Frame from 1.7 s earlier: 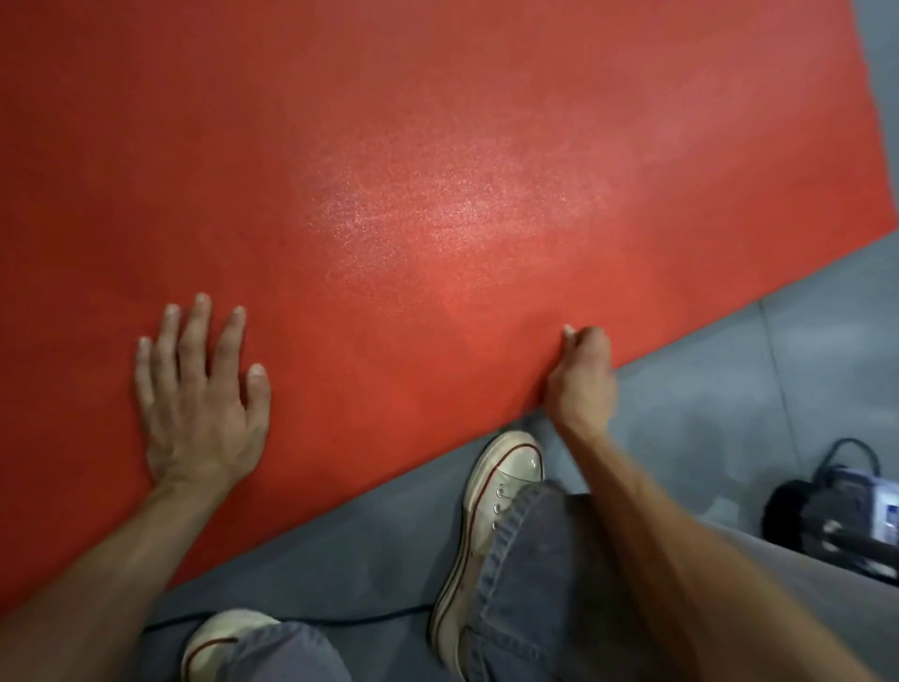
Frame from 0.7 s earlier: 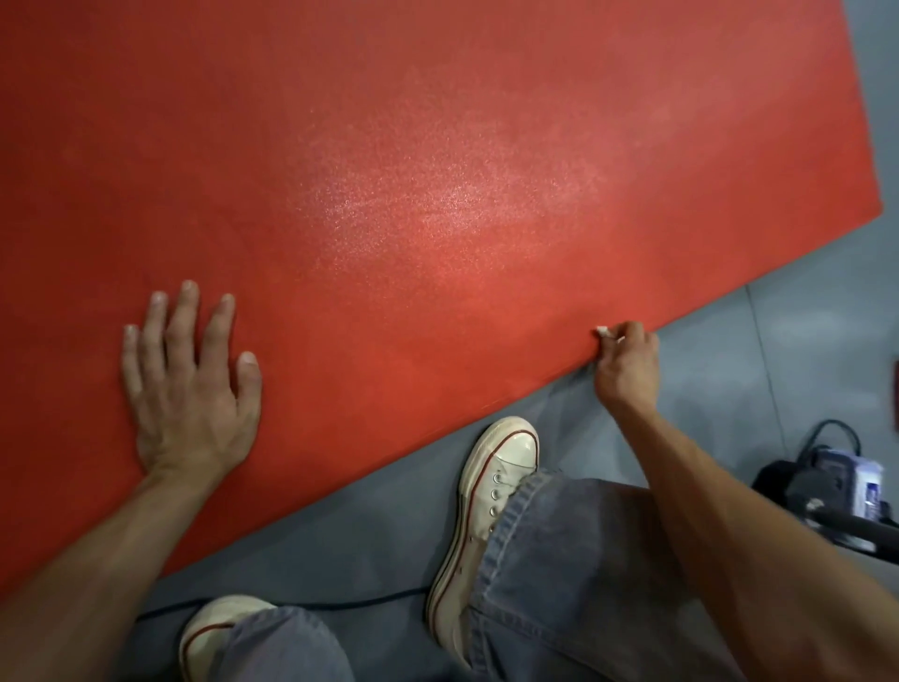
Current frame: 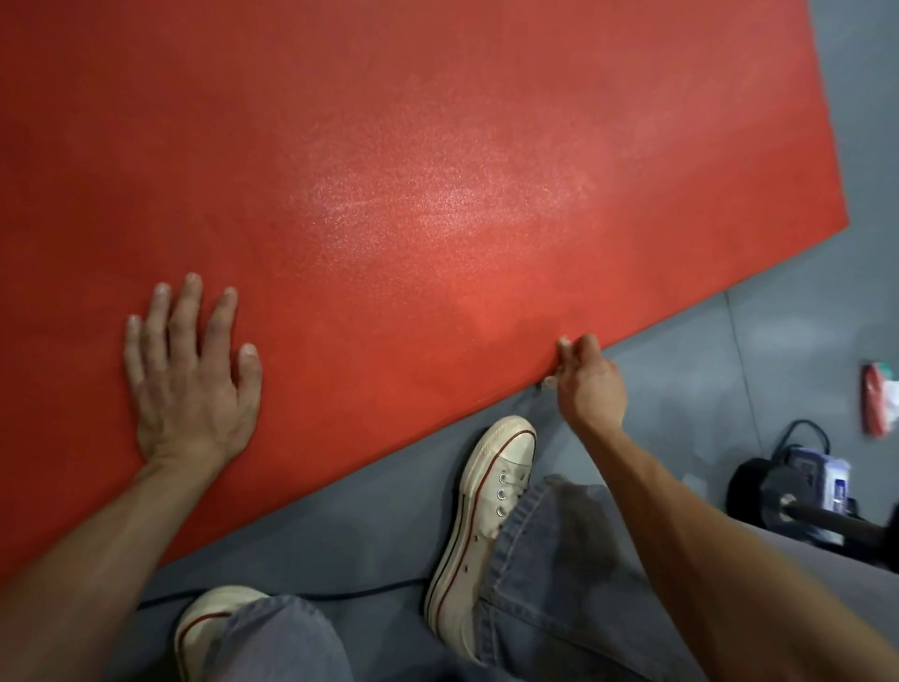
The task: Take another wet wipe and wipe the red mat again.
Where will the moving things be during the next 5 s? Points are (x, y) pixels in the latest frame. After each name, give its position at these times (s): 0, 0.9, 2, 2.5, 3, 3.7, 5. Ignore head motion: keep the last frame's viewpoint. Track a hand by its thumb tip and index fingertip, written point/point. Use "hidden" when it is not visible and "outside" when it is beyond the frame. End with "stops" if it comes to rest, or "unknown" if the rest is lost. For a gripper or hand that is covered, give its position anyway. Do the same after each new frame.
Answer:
white wet wipe: (551, 380) (448, 438) (396, 398) (341, 398) (231, 438) (49, 425) hidden
left hand: (240, 344)/(216, 288) (239, 345)/(217, 289) (182, 447)/(173, 403) (210, 472)/(212, 443) (233, 448)/(226, 420) (40, 434)/(43, 424) (280, 317)/(301, 304)
right hand: (564, 345)/(572, 362) (450, 427)/(461, 412) (401, 433)/(409, 407) (347, 435)/(354, 410) (248, 437)/(252, 448) (333, 354)/(327, 372) (337, 352)/(340, 366)

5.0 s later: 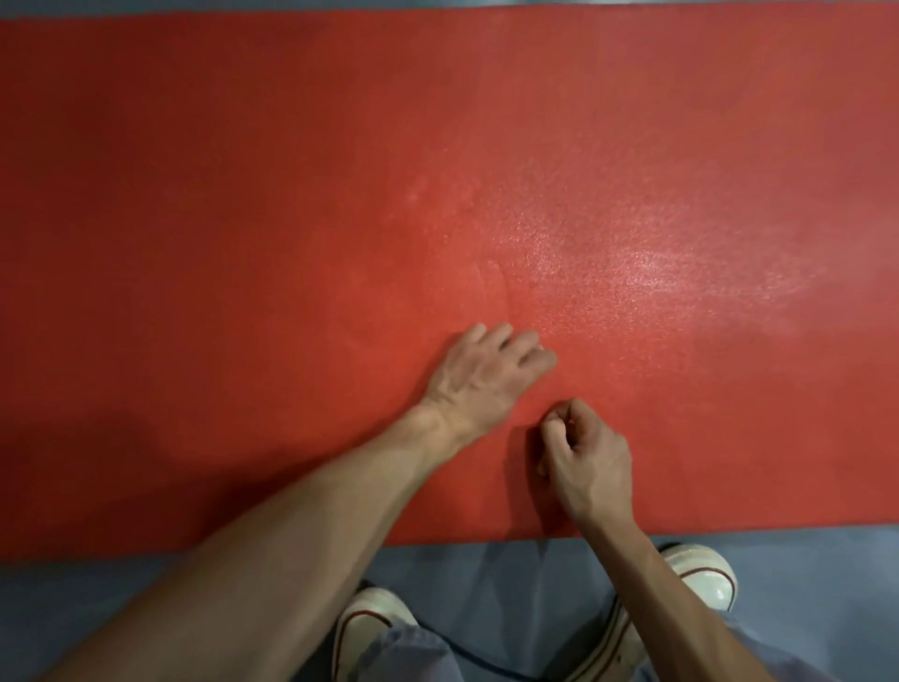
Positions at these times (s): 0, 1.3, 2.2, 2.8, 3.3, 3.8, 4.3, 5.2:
white wet wipe: hidden (334, 180) (422, 136) (393, 143) (354, 131) (327, 6) outside hidden
left hand: (512, 368)/(532, 362) (318, 159)/(312, 179) (290, 217)/(273, 189) (290, 214)/(273, 186) (289, 218)/(271, 186) (284, 217)/(271, 184) (283, 213)/(271, 183) (290, 85)/(295, 69)
right hand: (557, 420)/(552, 434) (474, 180)/(484, 180) (436, 155)/(433, 154) (408, 149)/(411, 151) (371, 150)/(366, 133) (341, 20)/(351, 20) (362, 0)/(373, 1) unknown

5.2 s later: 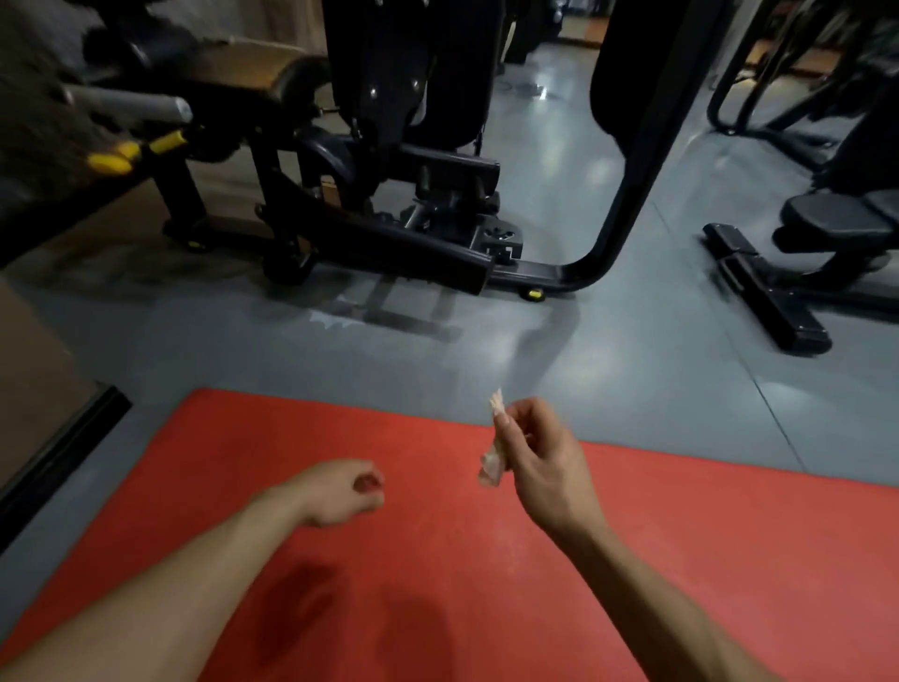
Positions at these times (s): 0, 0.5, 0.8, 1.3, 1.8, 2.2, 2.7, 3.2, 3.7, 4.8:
white wet wipe: (493, 447) (587, 489) (591, 507) (547, 479) (558, 506) (556, 505) (573, 536) (644, 609) (514, 530) (496, 574)
left hand: (379, 500)/(380, 485) (588, 465)/(555, 488) (621, 467)/(598, 478) (529, 449)/(530, 455) (521, 436)/(524, 448) (515, 447)/(514, 458) (528, 439)/(524, 449) (565, 591)/(572, 536) (457, 437)/(454, 467) (528, 451)/(528, 485)
right hand: (497, 409)/(504, 439) (609, 465)/(607, 470) (596, 453)/(606, 465) (576, 461)/(583, 458) (591, 448)/(546, 465) (577, 508)/(527, 480) (603, 550)/(553, 542) (629, 496)/(612, 517) (584, 551)/(597, 536) (541, 609)/(500, 563)

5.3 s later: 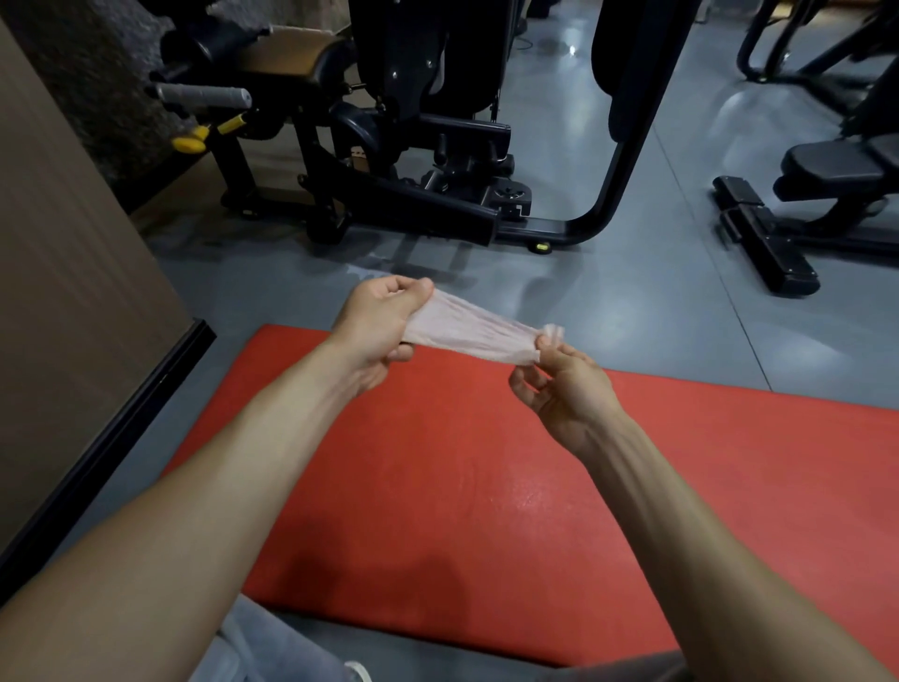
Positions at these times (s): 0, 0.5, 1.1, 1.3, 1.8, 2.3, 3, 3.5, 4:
white wet wipe: (472, 329) (529, 383) (486, 350) (501, 350) (512, 342) (490, 376) (429, 422) (370, 436) (382, 462)
left hand: (428, 282)/(424, 298) (541, 356)/(527, 369) (417, 297)/(414, 318) (444, 323)/(440, 333) (427, 305)/(434, 321) (422, 326)/(417, 354) (407, 355)/(437, 393) (313, 383)/(378, 419) (368, 453)/(364, 436)
right hand: (531, 340)/(530, 338) (573, 364)/(568, 367) (581, 344)/(582, 375) (579, 352)/(569, 354) (609, 327)/(597, 351) (575, 350)/(566, 361) (415, 379)/(419, 420) (386, 409)/(369, 417) (392, 421)/(393, 431)

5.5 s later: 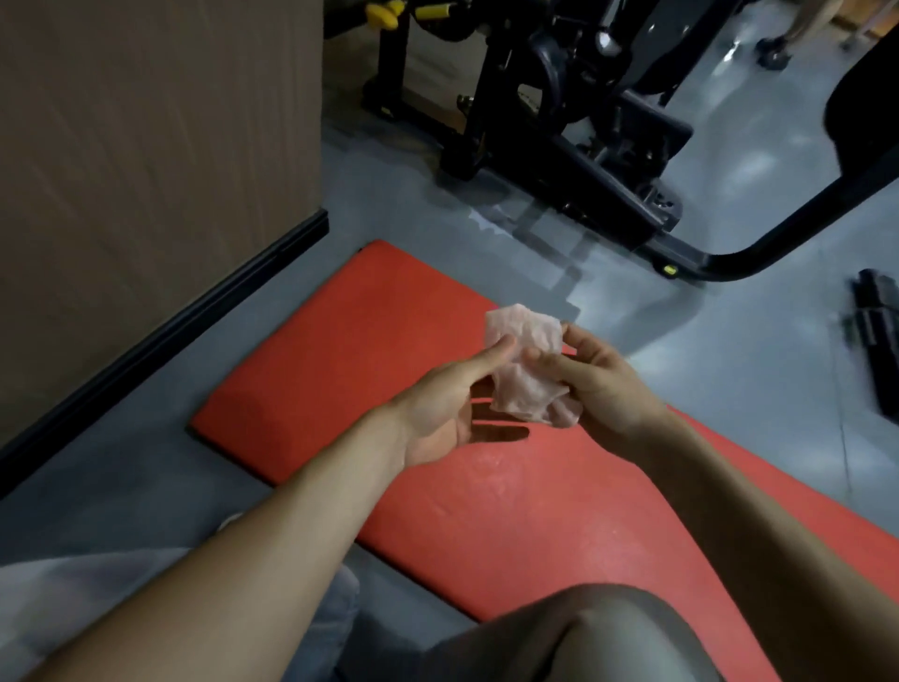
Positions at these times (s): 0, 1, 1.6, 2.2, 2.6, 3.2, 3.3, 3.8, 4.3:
white wet wipe: (525, 366) (469, 524) (568, 389) (462, 475) (451, 432) (393, 472) (398, 463) (397, 436) (387, 401)
left hand: (521, 348)/(544, 374) (448, 515)/(473, 524) (420, 480)/(438, 474) (420, 480)/(433, 480) (411, 453)/(422, 456) (349, 423)/(365, 431) (348, 433)/(360, 441) (309, 462)/(327, 451) (284, 465)/(297, 458)
right hand: (529, 353)/(523, 344) (480, 518)/(482, 505) (572, 388)/(576, 392) (464, 472)/(463, 470) (450, 455)/(441, 442) (405, 483)/(393, 471) (405, 470)/(397, 465) (394, 464)/(391, 445) (388, 423)/(381, 412)

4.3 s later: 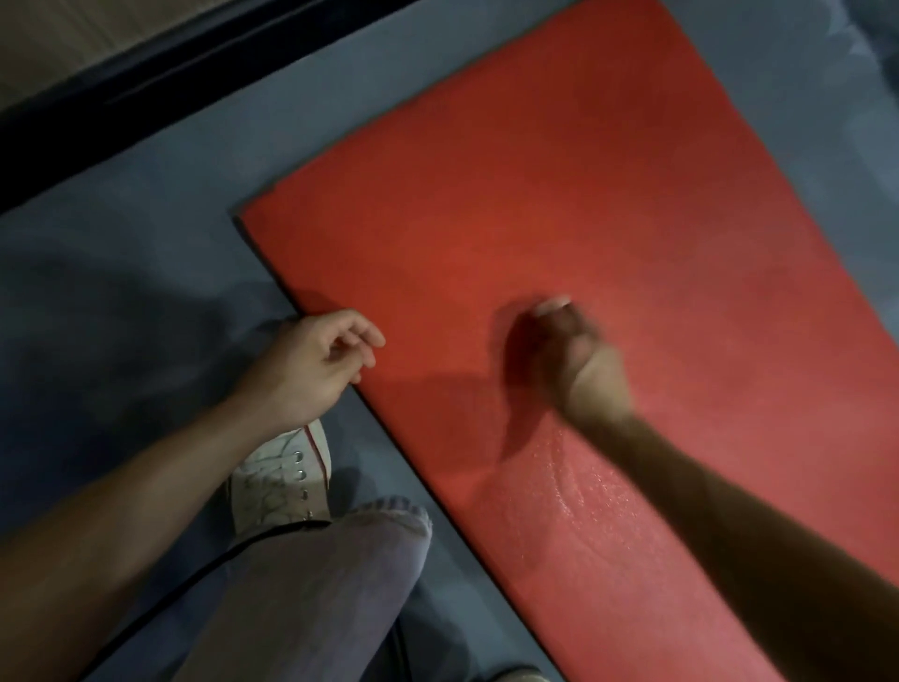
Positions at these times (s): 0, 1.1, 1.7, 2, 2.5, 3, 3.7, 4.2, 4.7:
white wet wipe: (552, 305) (503, 287) (497, 259) (422, 324) (504, 236) (525, 227) (377, 358) (343, 377) (323, 369)
left hand: (358, 348)/(381, 348) (316, 356)/(346, 356) (326, 335)/(347, 335) (320, 328)/(343, 325) (317, 329)/(342, 326) (315, 338)/(339, 334) (308, 333)/(331, 331) (303, 329)/(322, 326) (252, 311)/(270, 303)
right hand: (540, 343)/(532, 317) (499, 331)/(487, 291) (492, 301)/(480, 277) (443, 359)/(425, 333) (529, 295)/(509, 243) (560, 264)/(546, 222) (390, 363)/(380, 352) (357, 374)/(357, 378) (341, 369)/(335, 367)

